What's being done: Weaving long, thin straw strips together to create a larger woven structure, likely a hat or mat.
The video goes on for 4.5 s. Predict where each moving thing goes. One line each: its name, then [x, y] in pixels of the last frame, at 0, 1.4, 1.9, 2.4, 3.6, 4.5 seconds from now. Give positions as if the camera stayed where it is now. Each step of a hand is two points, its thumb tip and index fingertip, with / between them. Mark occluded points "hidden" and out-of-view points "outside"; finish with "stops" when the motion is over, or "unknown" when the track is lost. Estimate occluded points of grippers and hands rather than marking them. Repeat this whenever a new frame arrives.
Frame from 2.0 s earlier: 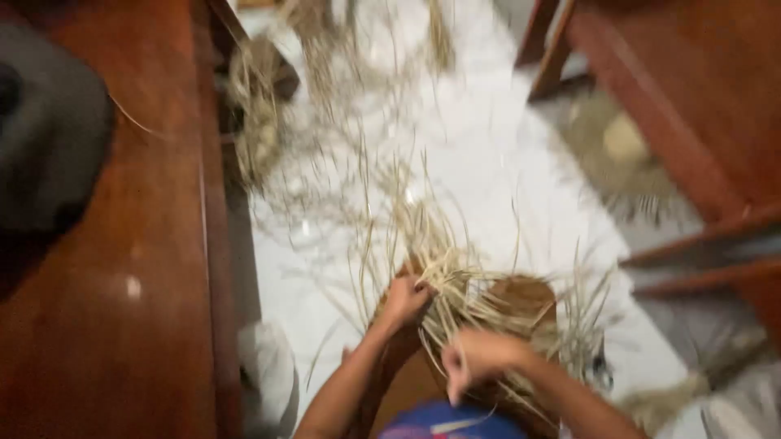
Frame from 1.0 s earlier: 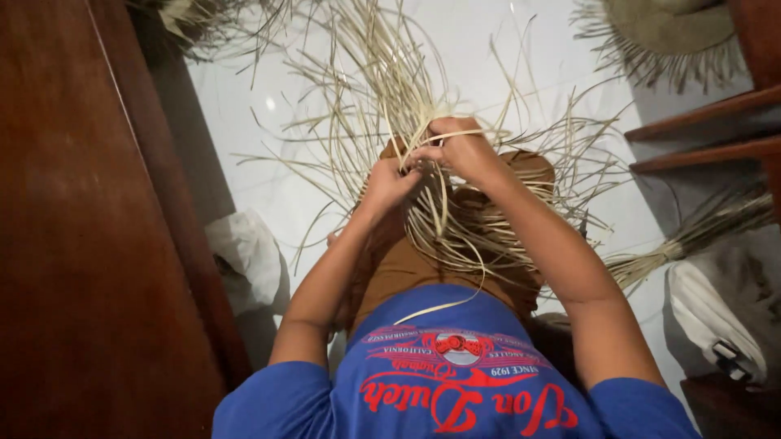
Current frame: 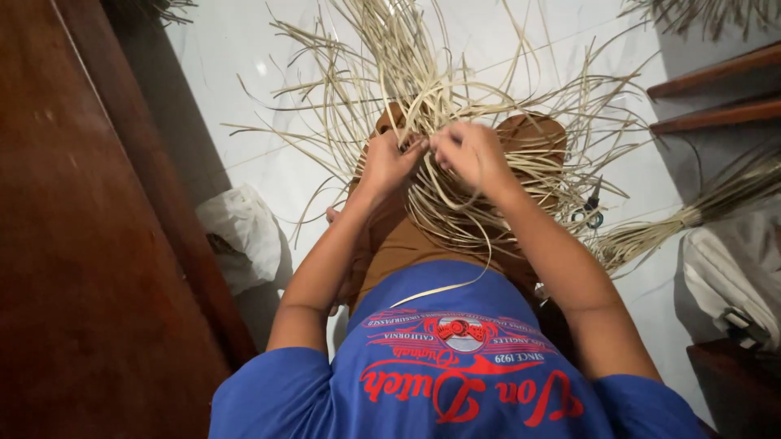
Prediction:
partly woven straw piece: [425, 126] [425, 129] [431, 130] [437, 123] stops
left hand: [427, 142]/[419, 151] [418, 143]/[414, 158] [427, 141]/[412, 152] [423, 131]/[421, 125] [435, 119]/[431, 103] [428, 130]/[427, 122]
right hand: [435, 139]/[438, 153] [443, 135]/[459, 141] [418, 189]/[407, 180] [705, 63]/[664, 82] [421, 202]/[443, 160] [442, 148]/[447, 153]

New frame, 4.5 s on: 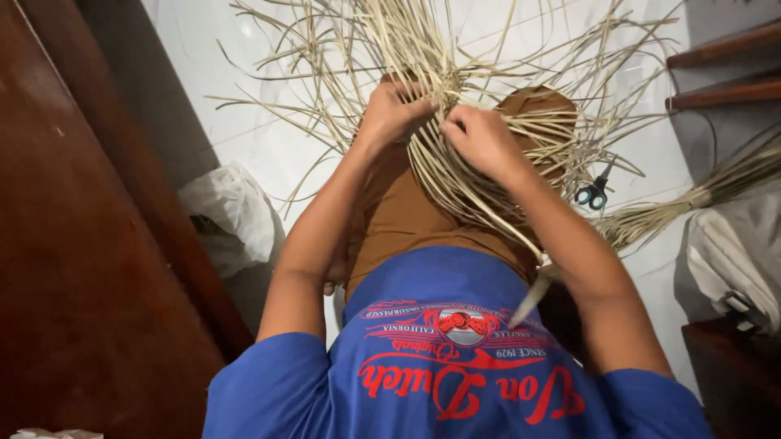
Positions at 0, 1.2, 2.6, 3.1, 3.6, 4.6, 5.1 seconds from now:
partly woven straw piece: [444, 98] [451, 105] [453, 104] [435, 111] [418, 132] [414, 136] [404, 135]
left hand: [435, 105]/[434, 97] [454, 110]/[444, 115] [431, 80]/[426, 118] [417, 107]/[407, 138] [428, 151]/[407, 154] [404, 138]/[416, 140] [399, 148]/[396, 152]
right hand: [449, 126]/[453, 132] [441, 79]/[440, 91] [496, 106]/[505, 116] [615, 139]/[641, 124] [420, 140]/[433, 150] outside [417, 124]/[402, 122]

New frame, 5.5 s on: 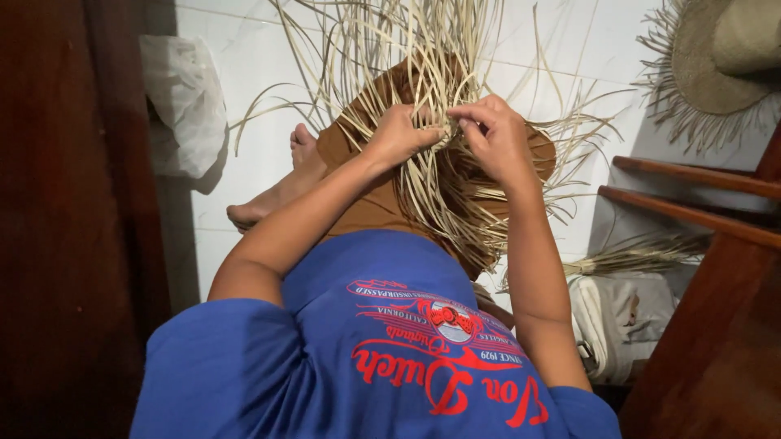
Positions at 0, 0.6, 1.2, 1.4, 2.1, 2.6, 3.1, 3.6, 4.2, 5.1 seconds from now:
left hand: [439, 137]/[435, 133] [442, 139]/[440, 129] [441, 137]/[439, 129] [441, 137]/[442, 128] [440, 140]/[447, 130] [439, 133]/[444, 110] [442, 131]/[441, 117] [441, 130]/[439, 97] stops
right hand: [465, 122]/[453, 113] [458, 107]/[449, 99] [467, 102]/[467, 103] [464, 108]/[466, 106] [473, 134]/[476, 126] [463, 119]/[459, 107] [461, 113]/[456, 103] [470, 113]/[460, 100] [469, 111]/[461, 102] [464, 115]/[460, 101]

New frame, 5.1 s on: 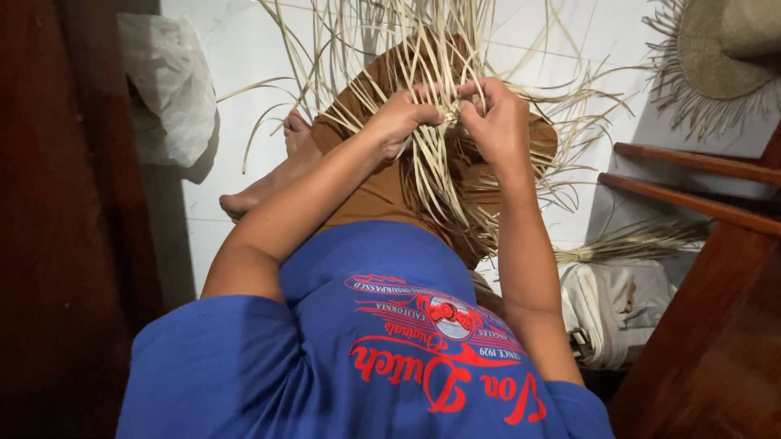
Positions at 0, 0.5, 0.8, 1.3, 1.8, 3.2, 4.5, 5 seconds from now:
partly woven straw piece: [447, 117] [447, 118] [447, 119] [446, 115] [450, 116] [462, 109] [462, 146] [447, 122]
left hand: [439, 119]/[442, 86] [436, 128]/[443, 107] [438, 128]/[447, 101] [439, 120]/[425, 122] [453, 110]/[442, 81] [458, 109]/[449, 101] [485, 127]/[460, 121] [457, 130]/[446, 110]
right hand: [468, 109]/[464, 94] [469, 112]/[467, 97] [467, 111]/[464, 101] [448, 133]/[453, 132] [473, 105]/[465, 88] [465, 92]/[490, 104] [462, 125]/[464, 125] [452, 110]/[462, 115]

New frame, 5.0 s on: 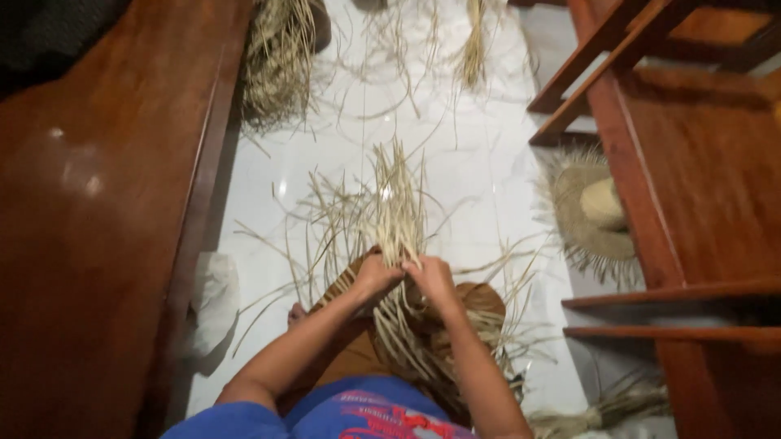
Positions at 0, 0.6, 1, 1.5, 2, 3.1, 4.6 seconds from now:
left hand: [409, 277]/[401, 267] [395, 265]/[388, 267] [406, 265]/[403, 257] [398, 260]/[393, 261] [401, 267]/[399, 244] [411, 272]/[399, 276] [419, 262]/[414, 266]
right hand: [405, 266]/[414, 268] [414, 249]/[420, 248] [409, 254]/[414, 248] [401, 276]/[405, 269] [425, 253]/[433, 252] [416, 266]/[423, 274] [552, 330]/[579, 330]

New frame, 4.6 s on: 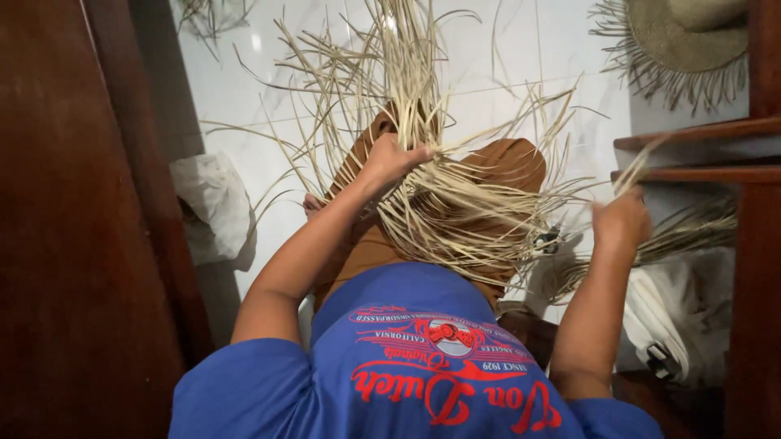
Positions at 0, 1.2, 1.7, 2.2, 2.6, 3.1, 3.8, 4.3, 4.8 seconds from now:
partly woven straw piece: [430, 171] [427, 164] [423, 163] [424, 157] [414, 163] [429, 158] [433, 159] stops
left hand: [430, 153]/[425, 157] [416, 174]/[412, 170] [416, 161]/[411, 167] [424, 151]/[415, 151] [346, 73]/[364, 80] [418, 153]/[420, 153] [435, 153]/[429, 155] [424, 148]/[419, 164] [425, 150]/[421, 162]
right hand: [595, 204]/[630, 200] [438, 154]/[442, 150] [433, 184]/[434, 185] [416, 196]/[431, 179] [407, 201]/[422, 212] [418, 188]/[438, 193] [441, 141]/[445, 145] [566, 160]/[590, 155] [436, 170]/[435, 181]

